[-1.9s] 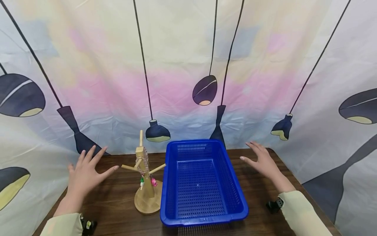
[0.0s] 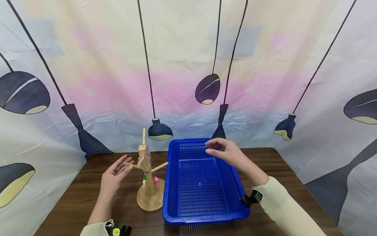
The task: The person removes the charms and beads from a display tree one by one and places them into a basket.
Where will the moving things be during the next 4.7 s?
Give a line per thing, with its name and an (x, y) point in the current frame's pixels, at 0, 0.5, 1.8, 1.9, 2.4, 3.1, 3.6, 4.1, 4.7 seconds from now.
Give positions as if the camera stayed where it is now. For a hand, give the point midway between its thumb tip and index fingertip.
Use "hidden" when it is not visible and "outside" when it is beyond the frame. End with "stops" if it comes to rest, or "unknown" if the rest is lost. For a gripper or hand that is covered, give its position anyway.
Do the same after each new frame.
right hand: (202, 148) (184, 149) (145, 159) (144, 159) (142, 158) (141, 159) stops

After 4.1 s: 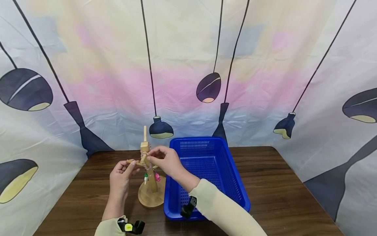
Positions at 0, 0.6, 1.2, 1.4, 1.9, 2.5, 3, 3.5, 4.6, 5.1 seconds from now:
pale pink bead bracelet with charm: (145, 161) (144, 163) (143, 164) (143, 165) (142, 167) (142, 174) (145, 178) (156, 172) (172, 163) (176, 162)
right hand: (142, 157) (141, 158) (140, 160) (140, 160) (139, 162) (137, 165) (140, 169) (151, 164) (167, 157) (172, 156)

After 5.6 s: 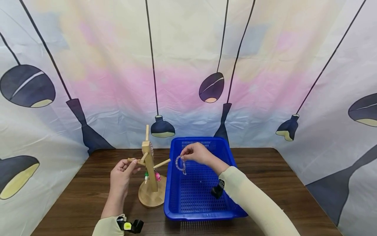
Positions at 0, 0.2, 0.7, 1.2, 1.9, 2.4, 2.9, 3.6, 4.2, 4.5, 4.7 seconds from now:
pale pink bead bracelet with charm: (180, 164) (181, 166) (183, 171) (182, 174) (185, 177) (188, 175) (190, 174) stops
right hand: (176, 158) (177, 160) (178, 165) (178, 169) (181, 171) (184, 169) (187, 168) (190, 168) stops

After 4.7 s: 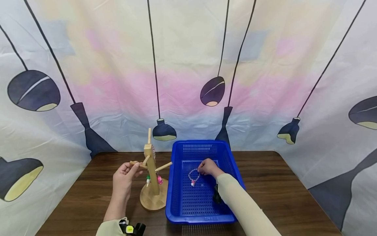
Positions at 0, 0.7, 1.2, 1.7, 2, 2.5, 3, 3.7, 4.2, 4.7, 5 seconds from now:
bright pink charm keychain: (160, 179) (160, 179) (160, 179) (160, 179) (160, 179) (160, 179) (160, 179) (159, 182) (157, 185) (155, 187) (154, 188)
left hand: (133, 164) (133, 164) (133, 164) (133, 163) (134, 164) (133, 164) (133, 163) (136, 161) (139, 158) stops
right hand: (193, 172) (193, 172) (193, 172) (188, 159) (180, 153) (166, 162) (164, 166) (163, 173) (158, 180) (150, 185) (145, 186)

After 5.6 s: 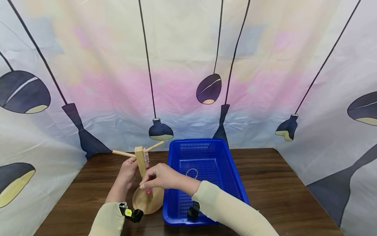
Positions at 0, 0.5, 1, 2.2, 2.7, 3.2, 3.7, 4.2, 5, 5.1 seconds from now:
left hand: (138, 159) (128, 157) (117, 151) (119, 150) stops
right hand: (137, 189) (136, 190) (136, 189) (136, 186) (145, 183) (143, 181) (142, 179) (143, 178) (142, 181) (142, 182)

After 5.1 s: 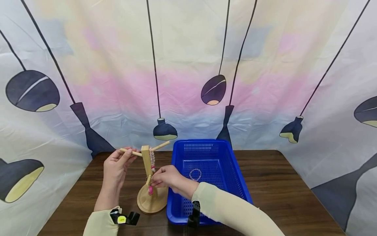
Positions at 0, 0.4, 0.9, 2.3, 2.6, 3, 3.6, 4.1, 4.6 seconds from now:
bright pink charm keychain: (151, 189) (150, 191) (150, 193) (148, 198) (147, 199) (149, 198) (164, 185) (173, 181) (180, 183)
right hand: (147, 180) (146, 182) (146, 184) (143, 189) (143, 190) (145, 188) (158, 175) (170, 172) (176, 174)

